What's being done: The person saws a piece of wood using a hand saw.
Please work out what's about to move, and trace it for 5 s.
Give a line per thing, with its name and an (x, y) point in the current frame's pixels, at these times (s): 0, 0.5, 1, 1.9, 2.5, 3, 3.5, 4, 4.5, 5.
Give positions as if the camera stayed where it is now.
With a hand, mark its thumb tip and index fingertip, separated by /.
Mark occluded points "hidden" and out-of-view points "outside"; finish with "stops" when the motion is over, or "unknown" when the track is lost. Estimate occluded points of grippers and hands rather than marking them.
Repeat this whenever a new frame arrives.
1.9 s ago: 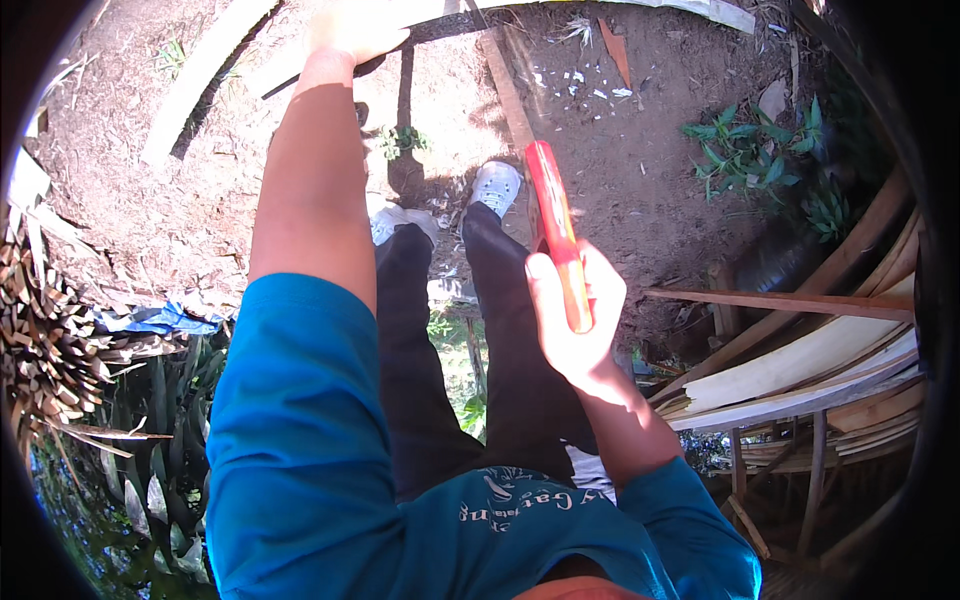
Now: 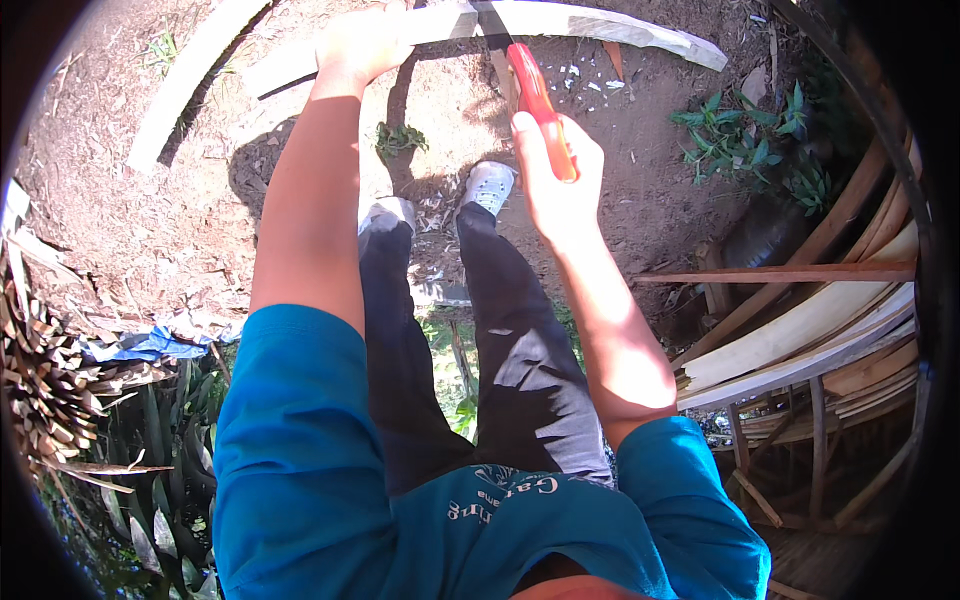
hand saw with red handle: (514, 54) (523, 105) (532, 166) (545, 192) (503, 95) (510, 99) (537, 230) (569, 201) (536, 192) (540, 211)
long curved pale wood plank: (483, 18) (475, 20) (480, 22) (480, 19) (480, 23) (486, 37) (483, 42) stops
left hand: (405, 33)/(391, 18) (396, 35)/(384, 22) (392, 31)/(383, 24) (392, 49)/(383, 29) (403, 52)/(383, 19) (393, 64)/(387, 40) (392, 66)/(385, 41) (402, 63)/(388, 32) (406, 68)/(382, 42) (403, 67)/(394, 52)
right hand: (514, 127)/(522, 151) (526, 201)/(530, 217) (532, 243)/(534, 262) (540, 267)/(549, 291) (489, 178)/(500, 196) (503, 183)/(514, 208) (537, 322)/(546, 342) (561, 302)/(567, 321) (530, 281)/(543, 303) (534, 304)/(543, 323)

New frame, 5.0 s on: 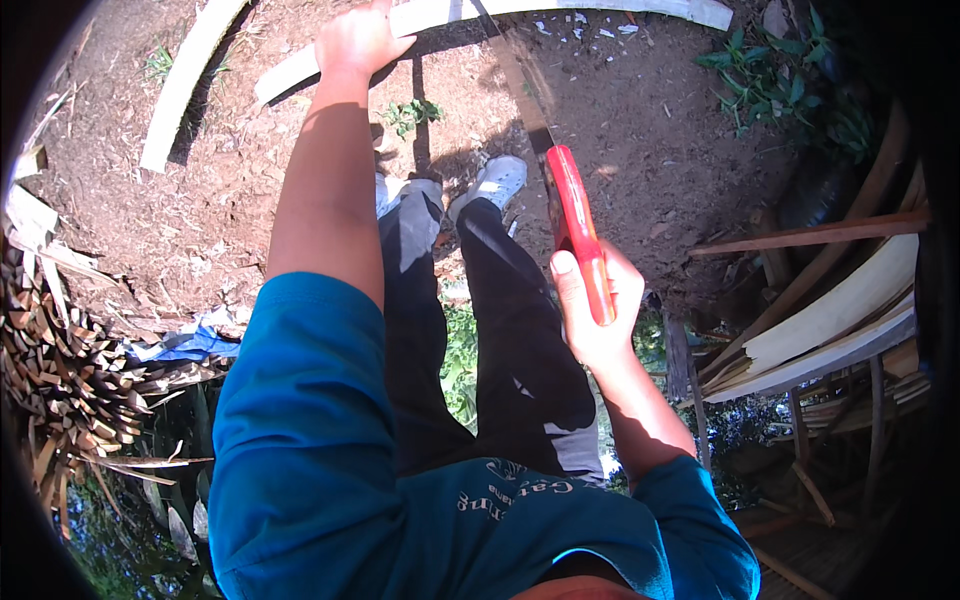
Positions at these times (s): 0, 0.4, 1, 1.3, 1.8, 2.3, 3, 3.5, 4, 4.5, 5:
hand saw with red handle: (550, 147) (553, 150) (504, 80) (539, 126) (519, 69) (501, 67) (581, 52) (709, 46) (795, 32) (770, 9) (814, 87)
long curved pale wood plank: (478, 6) (479, 9) (470, 13) (482, 11) (479, 10) (479, 8) (491, 10) (489, 10) outside outside outside
left hand: (407, 38)/(397, 25) (404, 39)/(394, 27) (402, 40)/(392, 32) (402, 40)/(391, 33) (400, 41)/(390, 21) (399, 39)/(394, 42) (371, 70)/(367, 60) (372, 72)/(369, 75) (365, 54)/(350, 37) (360, 34)/(342, 7) (354, 48)/(344, 54)
right hand: (554, 256)/(569, 282) (557, 260)/(571, 285) (517, 185)/(538, 211) (546, 223)/(560, 247) (523, 170)/(537, 193) (501, 153)/(517, 175) (627, 154)/(620, 172) (777, 170)/(749, 179) (854, 202)/(848, 257) (838, 174)/(830, 215) (861, 243)/(846, 268)

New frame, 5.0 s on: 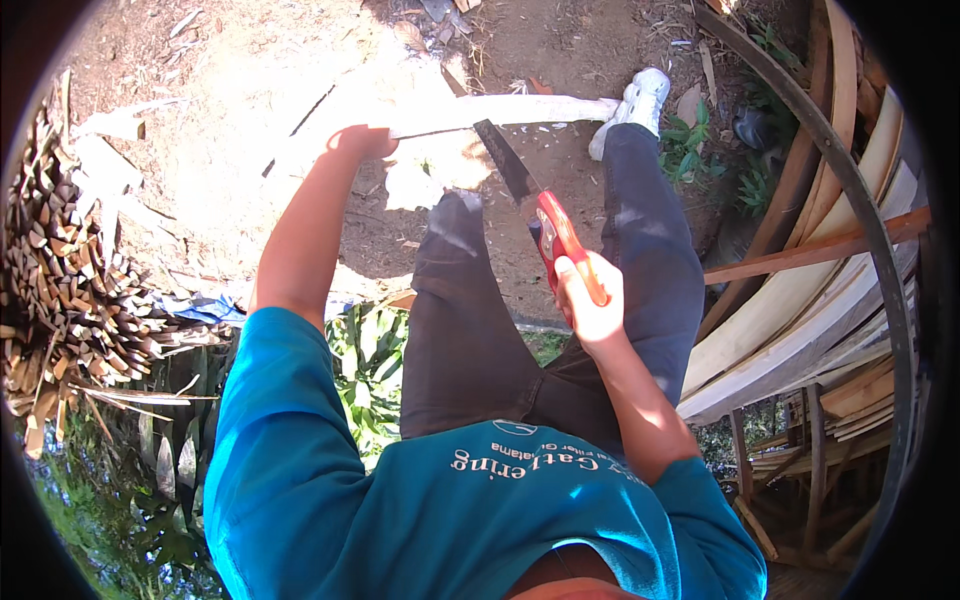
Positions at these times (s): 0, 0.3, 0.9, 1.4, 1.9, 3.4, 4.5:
hand saw with red handle: (530, 198) (497, 124) (528, 179) (513, 122) (508, 115) (542, 210) (519, 155)
left hand: (390, 142)/(383, 139) (397, 129)/(388, 125) (398, 124)/(389, 103) (396, 119)/(388, 99) (393, 117)/(386, 98) (394, 125)/(380, 108) (392, 121)/(378, 102)
right hand: (552, 252)/(551, 263) (516, 187)/(520, 204) (543, 231)/(542, 247) (532, 192)/(531, 209) (522, 172)/(520, 187) (557, 272)/(554, 281) (535, 205)/(532, 218)

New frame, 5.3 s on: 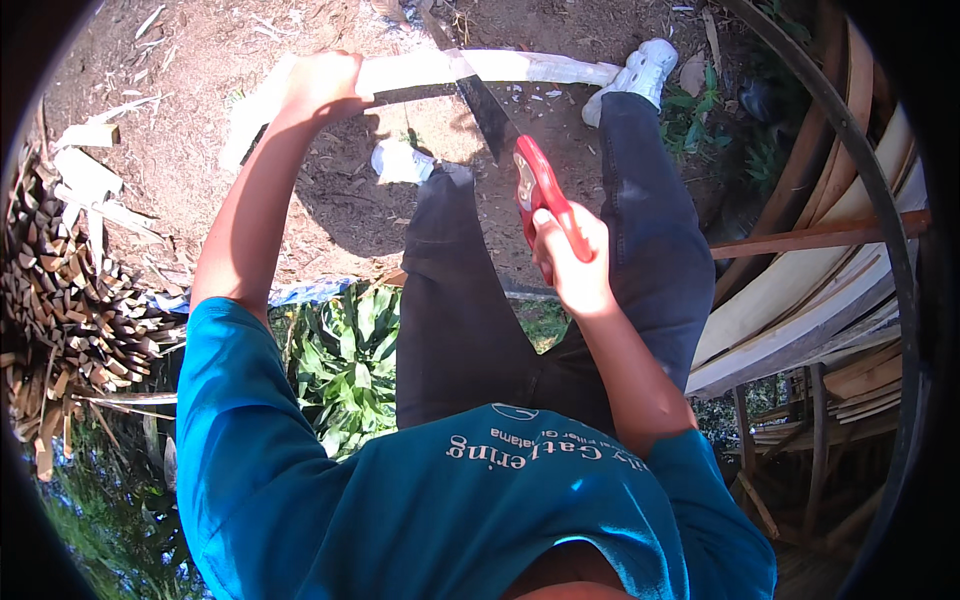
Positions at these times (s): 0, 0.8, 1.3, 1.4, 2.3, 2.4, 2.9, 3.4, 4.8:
hand saw with red handle: (510, 145) (516, 163) (501, 115) (481, 71) (509, 158) (509, 154) (486, 64) (489, 103) (474, 73)
left hand: (363, 97)/(344, 78) (358, 98)/(339, 78) (363, 87)/(350, 69) (366, 81)/(354, 63) (356, 85)/(344, 68) (360, 84)/(347, 68) (368, 80)/(357, 62) (362, 80)/(348, 63) (323, 92)/(308, 67)
right hand: (532, 204)/(529, 214) (532, 222)/(528, 229) (523, 181)/(520, 190) (492, 112)/(491, 128) (527, 216)/(525, 223) (529, 210)/(527, 219) (508, 130)/(504, 146) (517, 164)/(513, 176) (491, 119)/(488, 130)

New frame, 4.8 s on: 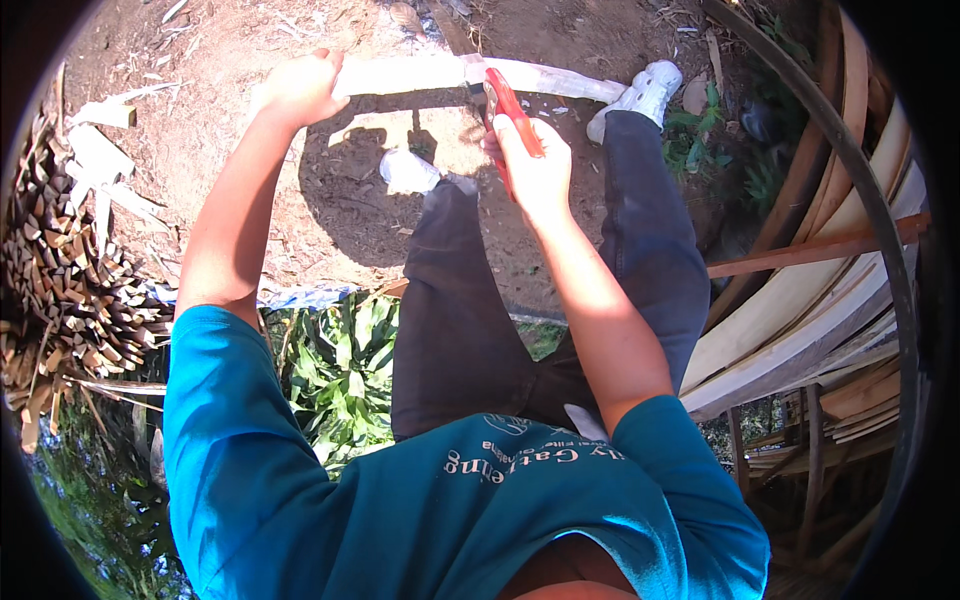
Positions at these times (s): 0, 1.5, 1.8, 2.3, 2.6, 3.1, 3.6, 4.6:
hand saw with red handle: (485, 81) (507, 120) (528, 178) (493, 129) (442, 67) (447, 172) (469, 206) (507, 198)
long curved pale wood plank: (437, 72) (437, 74) (434, 77) (430, 76) (438, 95) (432, 111) (440, 114) (451, 110)
left hand: (341, 93)/(328, 68) (342, 93)/(329, 75) (343, 89)/(331, 72) (343, 96)/(332, 70) (346, 122)/(335, 95) (348, 143)/(347, 112) (339, 133)/(347, 108) (342, 137)/(350, 116)
right hand: (498, 125)/(495, 136) (543, 162)/(540, 197) (576, 224)/(574, 260) (542, 169)/(531, 177) outside/(442, 5) (499, 185)/(497, 200) (494, 257)/(492, 268) (534, 257)/(534, 273)

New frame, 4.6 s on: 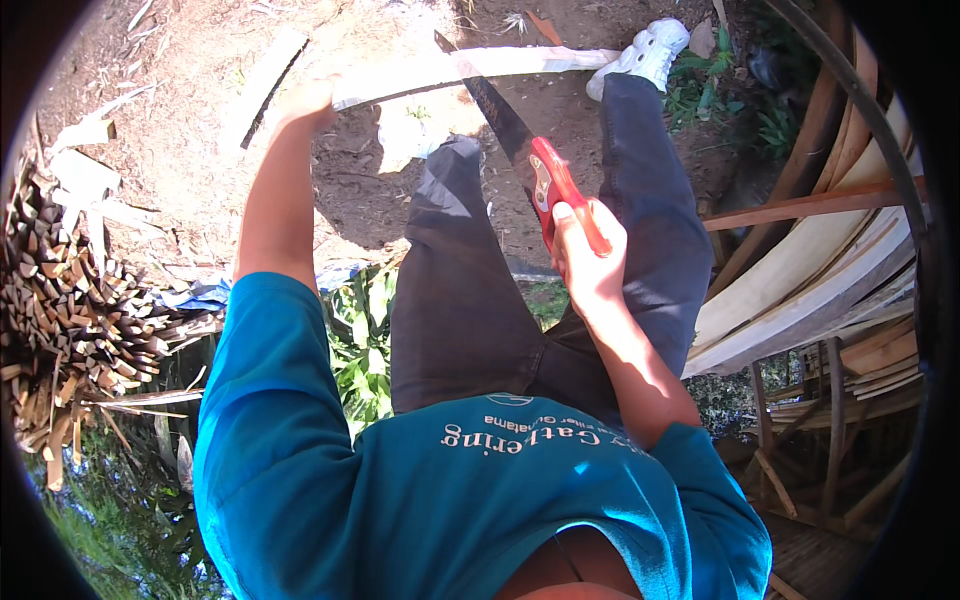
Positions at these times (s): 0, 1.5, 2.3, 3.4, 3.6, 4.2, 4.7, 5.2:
hand saw with red handle: (523, 147) (482, 93) (534, 180) (491, 110) (529, 172) (523, 148) (526, 160) (510, 148)
right hand: (560, 209)/(560, 227) (505, 128)/(506, 146) (567, 237)/(565, 252) (508, 160)/(515, 180) (549, 221)/(549, 237) (540, 203)/(543, 221) (545, 220)/(548, 240) (541, 203)/(541, 217)

